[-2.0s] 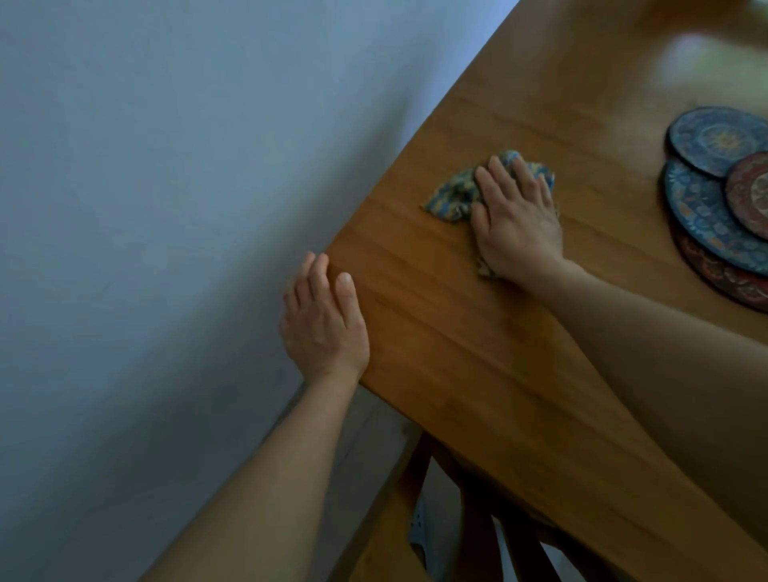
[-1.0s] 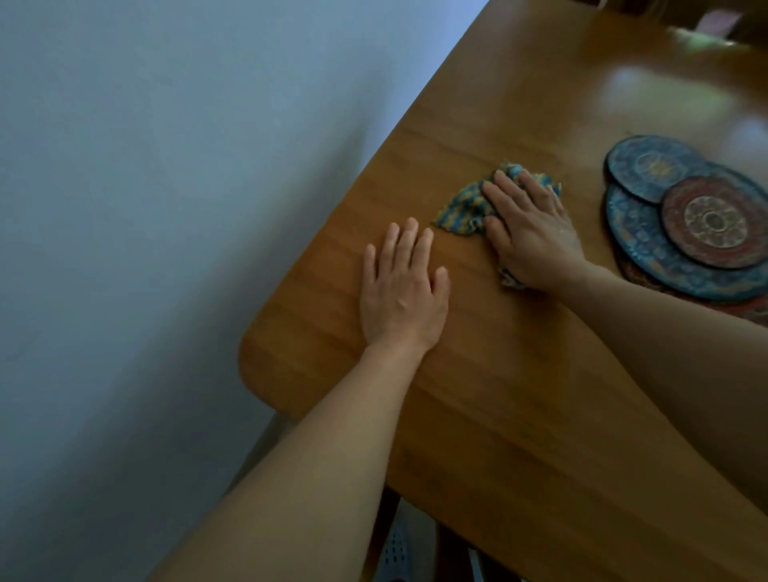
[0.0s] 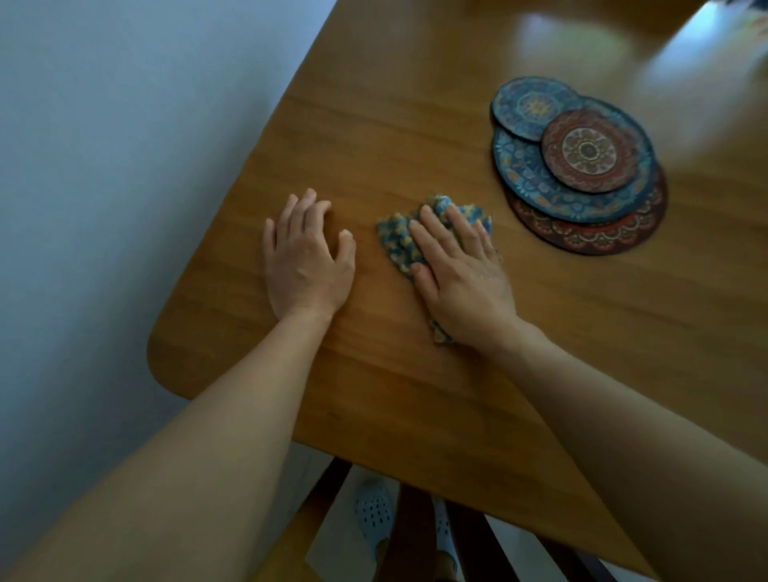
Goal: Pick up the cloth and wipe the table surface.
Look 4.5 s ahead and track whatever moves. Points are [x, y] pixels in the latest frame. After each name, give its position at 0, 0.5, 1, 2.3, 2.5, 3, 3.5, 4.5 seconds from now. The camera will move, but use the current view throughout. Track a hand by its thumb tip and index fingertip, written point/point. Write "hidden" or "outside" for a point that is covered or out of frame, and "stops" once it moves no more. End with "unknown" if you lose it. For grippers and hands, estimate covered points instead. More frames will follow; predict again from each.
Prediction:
blue and yellow striped cloth: [426, 240] [626, 352] outside [744, 195] [764, 290] outside outside outside
left hand: [342, 229]/[325, 202] [440, 291]/[431, 251] [654, 371]/[641, 322] [701, 317]/[675, 274] [698, 317]/[673, 275] [702, 317]/[675, 273] [706, 327]/[682, 284] outside
right hand: [415, 263]/[414, 220] [612, 374]/[621, 323] outside [733, 205]/[729, 170] [759, 315]/[733, 270] outside outside outside

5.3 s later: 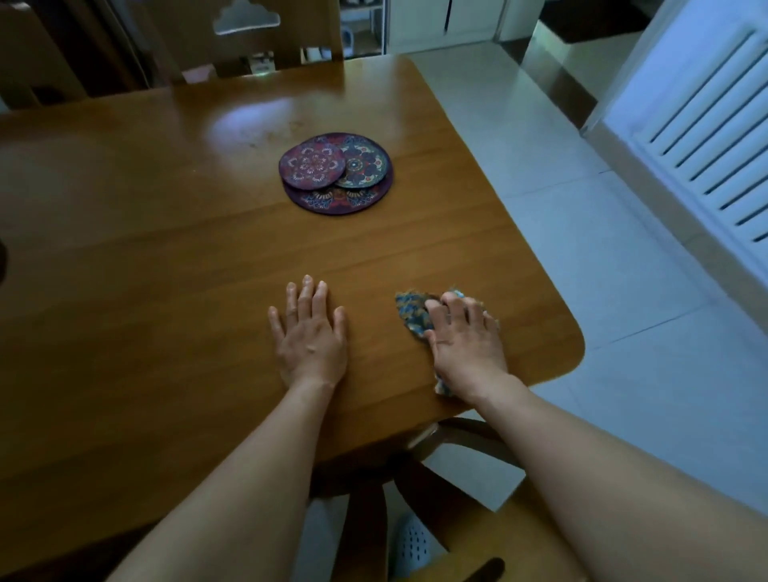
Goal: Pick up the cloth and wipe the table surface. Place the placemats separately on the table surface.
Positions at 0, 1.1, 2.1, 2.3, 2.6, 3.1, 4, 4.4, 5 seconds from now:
blue and yellow striped cloth: [432, 318] outside outside outside outside outside outside outside outside
left hand: [340, 307]/[321, 280] outside outside outside outside outside outside outside outside
right hand: [429, 329]/[429, 299] outside outside outside outside outside outside outside outside

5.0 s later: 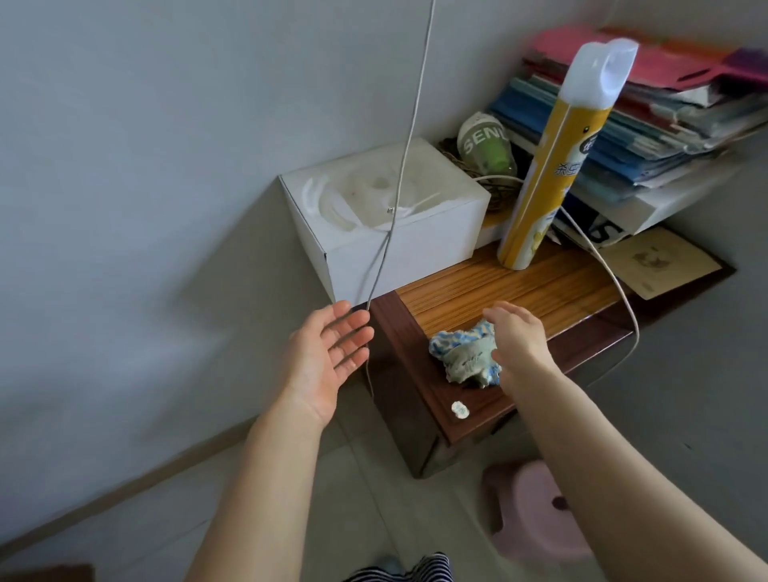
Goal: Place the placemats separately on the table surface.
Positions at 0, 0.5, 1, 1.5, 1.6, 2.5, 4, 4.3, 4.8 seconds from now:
left hand: [335, 309]/[351, 306] [233, 425]/[258, 402] unknown
right hand: [487, 314]/[494, 303] [447, 343]/[425, 340] outside unknown

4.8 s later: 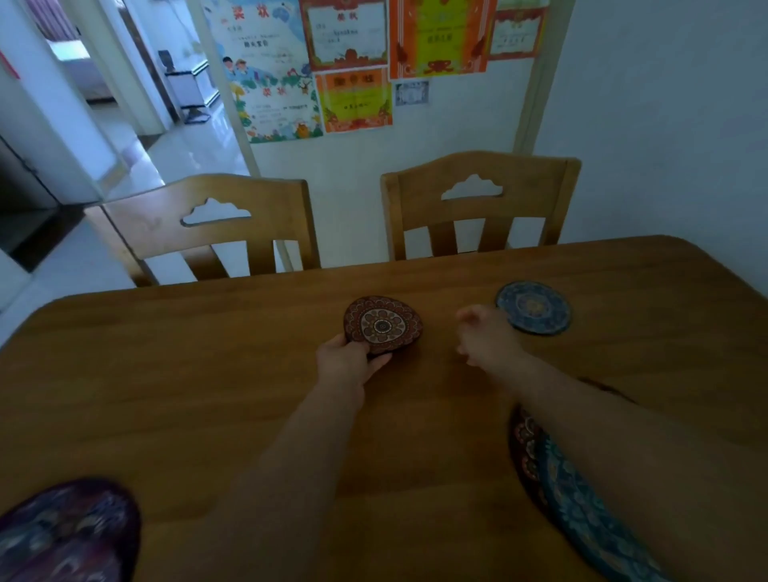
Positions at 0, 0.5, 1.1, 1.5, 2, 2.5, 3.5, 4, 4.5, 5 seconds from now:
small red round mat: [383, 324] [236, 323] [224, 330] stops
small dark blue floral round mat: outside outside outside outside [9, 568] outside outside outside stops
left hand: [371, 349]/[357, 337] [224, 348]/[219, 337] [194, 388]/[192, 376] [103, 484]/[110, 461] outside outside outside outside outside outside
right hand: [465, 326]/[454, 316] [339, 340]/[328, 333] [276, 382]/[263, 377] [185, 495]/[171, 493] outside/[84, 536] outside/[91, 568] outside outside outside outside

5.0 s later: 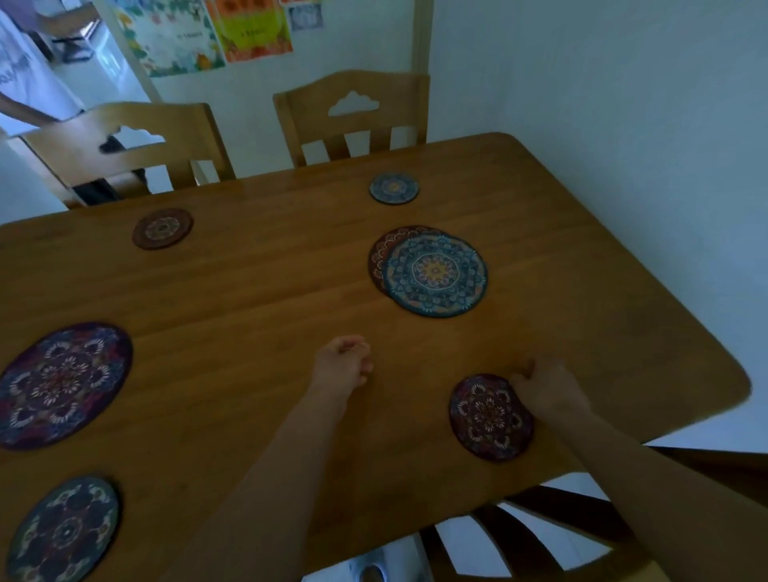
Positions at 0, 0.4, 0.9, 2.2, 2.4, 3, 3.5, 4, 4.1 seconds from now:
large blue round placemat: [436, 274] [436, 274] [437, 281] [424, 265] stops
large red round placemat: [392, 250] [392, 250] [397, 245] [294, 293] [296, 294] [303, 294] [306, 294] stops
large purple round placemat: [58, 383] [58, 383] [58, 383] [58, 383] [58, 383] [64, 380] [77, 364] [128, 346] [128, 347]
left hand: [364, 345]/[365, 340] [381, 281]/[364, 279] [381, 253]/[378, 261] [266, 317]/[257, 315] [261, 316]/[252, 319] [114, 384]/[123, 399] [108, 332]/[125, 334] [175, 340]/[191, 334] [175, 343]/[190, 336]
right hand: [517, 376]/[526, 379] [474, 296]/[479, 292] [460, 271]/[466, 273] [441, 289]/[449, 294] [415, 283]/[412, 284] [331, 299]/[328, 299] [332, 298]/[333, 302] [336, 300]/[346, 303] [337, 302]/[343, 304]

